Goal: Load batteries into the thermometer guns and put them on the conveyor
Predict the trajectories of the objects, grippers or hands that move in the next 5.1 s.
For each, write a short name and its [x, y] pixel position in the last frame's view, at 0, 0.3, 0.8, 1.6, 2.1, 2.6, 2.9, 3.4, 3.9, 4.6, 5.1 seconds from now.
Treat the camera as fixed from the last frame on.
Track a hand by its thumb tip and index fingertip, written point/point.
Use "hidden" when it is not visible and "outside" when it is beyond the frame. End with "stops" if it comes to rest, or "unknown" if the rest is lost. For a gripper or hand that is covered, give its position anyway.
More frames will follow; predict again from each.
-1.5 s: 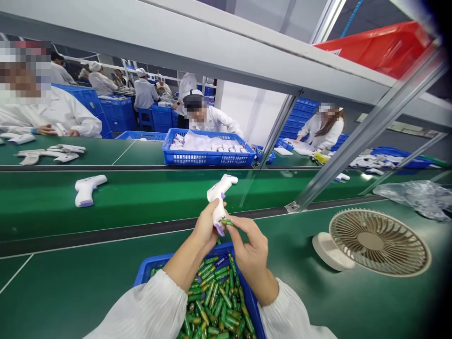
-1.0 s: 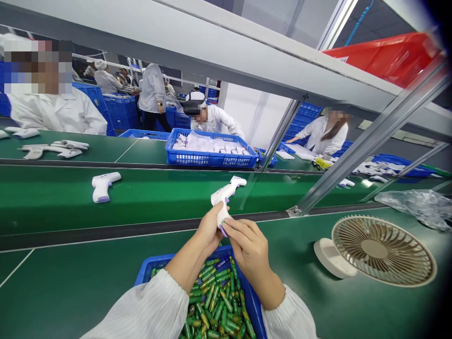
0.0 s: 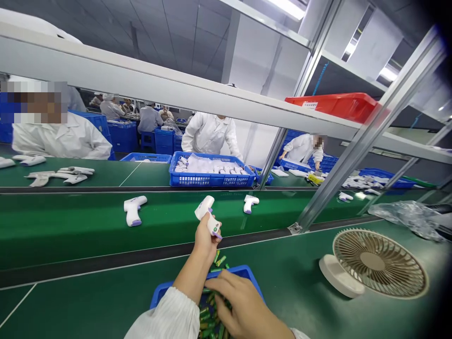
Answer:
white and purple thermometer gun: [208, 215] [218, 217] [241, 220] [256, 225] [259, 216] [271, 217] [271, 226] [267, 228] [269, 228] [269, 225] [222, 198]
green battery: [215, 229] [223, 234] hidden hidden hidden hidden hidden hidden hidden hidden hidden
green battery: hidden [237, 254] [241, 247] [239, 244] [255, 243] [251, 245] [256, 248] hidden hidden hidden hidden
left hand: [209, 213]/[213, 216] [219, 214]/[224, 219] [236, 220]/[241, 226] [242, 226]/[245, 231] [238, 220]/[236, 219] [238, 220]/[235, 218] [234, 225]/[241, 228] [233, 230]/[245, 232] [239, 230]/[247, 237] [246, 230]/[249, 239] [210, 202]/[206, 202]
right hand: [221, 297]/[205, 287] [241, 264]/[235, 246] [246, 256]/[242, 256] [251, 250]/[251, 237] [254, 246]/[251, 239] [247, 249]/[249, 241] [256, 255]/[254, 239] [262, 258]/[255, 234] [258, 259]/[252, 244] [259, 250]/[254, 249] [268, 240]/[254, 242]

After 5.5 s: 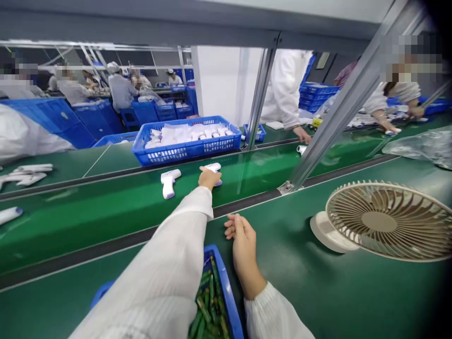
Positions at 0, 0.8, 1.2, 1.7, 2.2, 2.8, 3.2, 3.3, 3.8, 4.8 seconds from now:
white and purple thermometer gun: [213, 171] [5, 283] [34, 264] [90, 241] [49, 260] [76, 240] [103, 231] [122, 230] [129, 234] [169, 198]
white and purple thermometer gun: [8, 216] [8, 216] [8, 216] [8, 216] [8, 216] [8, 216] [8, 216] [8, 216] [8, 216] [109, 205]
green battery: hidden hidden [182, 256] [182, 246] [166, 225] hidden hidden hidden hidden hidden
green battery: hidden hidden hidden hidden hidden [188, 233] [177, 241] hidden hidden hidden
left hand: [221, 167]/[219, 167] [160, 201]/[173, 207] [163, 204]/[177, 209] [178, 209]/[189, 209] [157, 204]/[165, 210] [162, 206]/[179, 207] [170, 209]/[186, 208] [174, 209]/[190, 210] [182, 211]/[184, 227] [131, 202]/[125, 203]
right hand: [238, 216]/[228, 219] [189, 322]/[186, 315] [180, 268]/[173, 258] [176, 249]/[191, 248] [180, 321]/[179, 323] [184, 239]/[190, 230] [171, 243]/[185, 238] [172, 244]/[185, 234] [178, 233]/[178, 231] [161, 329]/[165, 320]

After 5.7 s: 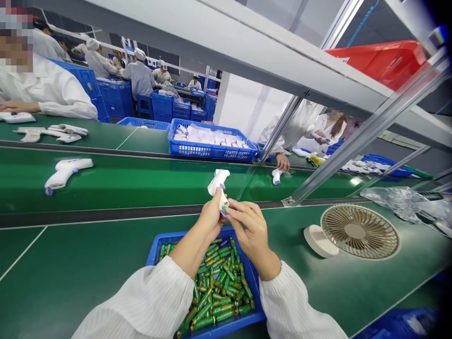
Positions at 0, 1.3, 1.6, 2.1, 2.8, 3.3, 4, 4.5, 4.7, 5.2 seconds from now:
white and purple thermometer gun: [220, 187] [217, 184] [222, 192] [224, 191] [223, 186] [216, 176] stops
white and purple thermometer gun: [66, 173] [66, 173] [66, 173] [66, 173] [66, 173] [66, 173] [192, 163] [226, 176] [227, 173] [199, 182]
green battery: hidden hidden hidden hidden hidden hidden hidden [222, 210] [225, 209] [198, 194]
left hand: [220, 187]/[227, 196] [219, 188]/[223, 194] [221, 191]/[227, 198] [227, 193]/[228, 205] [226, 193]/[222, 202] [211, 187]/[206, 189] [189, 168]/[193, 173] [222, 185]/[224, 189] [229, 187]/[226, 191] [200, 182]/[206, 183]
right hand: [233, 214]/[227, 209] [226, 211]/[226, 208] [229, 210]/[229, 200] [229, 211]/[227, 205] [227, 210]/[224, 208] [227, 209]/[222, 207] [194, 269]/[198, 266] [225, 214]/[221, 209] [227, 213]/[225, 212] [204, 251]/[206, 256]

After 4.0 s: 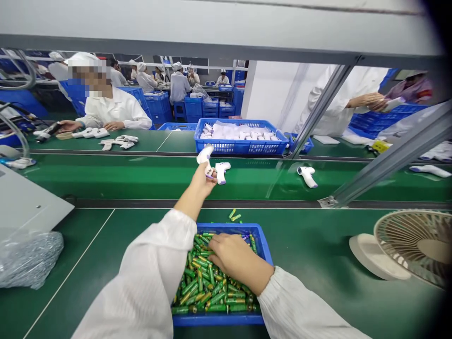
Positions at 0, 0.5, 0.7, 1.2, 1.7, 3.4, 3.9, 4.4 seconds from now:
white and purple thermometer gun: [206, 160] [226, 173] [225, 170] [207, 178] [208, 180] [231, 185] [234, 188] [236, 188]
green battery: hidden [237, 206] [239, 205] [215, 189] [219, 190] hidden hidden hidden
left hand: [208, 165]/[212, 170] [236, 181]/[239, 185] [243, 183]/[242, 187] [216, 178]/[222, 179] [218, 179]/[220, 181] [237, 188]/[237, 190] [239, 188]/[243, 193] [239, 192]/[242, 196]
right hand: [211, 257]/[214, 255] [238, 210]/[236, 205] [241, 209]/[240, 208] [218, 243]/[220, 247] [206, 258]/[206, 253] [244, 209]/[244, 205] [238, 212]/[244, 194] [240, 209]/[240, 203]

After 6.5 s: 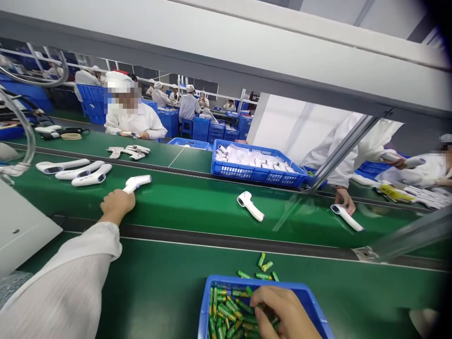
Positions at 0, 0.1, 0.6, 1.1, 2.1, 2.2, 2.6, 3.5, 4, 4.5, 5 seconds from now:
white and purple thermometer gun: [136, 184] [144, 178] [220, 244] [232, 246] [234, 246] [234, 247] [239, 251] [229, 206] [347, 225] stops
green battery: hidden [252, 289] [235, 277] [229, 262] hidden hidden hidden hidden hidden hidden hidden
left hand: [138, 192]/[128, 192] [155, 190]/[152, 191] [220, 233]/[225, 234] [225, 228]/[233, 237] [232, 234]/[237, 241] [235, 236]/[239, 244] [241, 242]/[244, 256] [223, 204]/[219, 201] [263, 245]/[257, 243] [241, 225]/[247, 234] [241, 227]/[245, 236]

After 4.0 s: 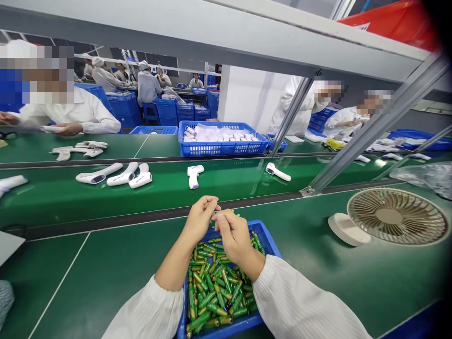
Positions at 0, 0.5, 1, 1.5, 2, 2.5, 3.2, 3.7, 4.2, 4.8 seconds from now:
white and purple thermometer gun: [11, 184] [11, 184] [11, 184] [11, 184] [11, 184] [11, 184] [111, 169] [206, 187] [198, 181] [229, 182]
green battery: hidden hidden hidden hidden hidden hidden hidden hidden [228, 211] [217, 228]
left hand: [220, 200]/[218, 201] [201, 190]/[211, 198] [202, 192]/[210, 199] [205, 195]/[210, 200] [205, 195]/[211, 200] [205, 195]/[210, 199] [107, 181]/[110, 179] [198, 192]/[202, 198] [200, 197]/[204, 198] [205, 202]/[208, 198]
right hand: [220, 217]/[213, 226] [199, 206]/[202, 221] [201, 208]/[196, 212] [200, 208]/[201, 220] [200, 207]/[201, 220] [200, 209]/[203, 222] [198, 207]/[204, 223] [216, 253]/[217, 251] [228, 217]/[226, 228] [220, 230]/[228, 241]

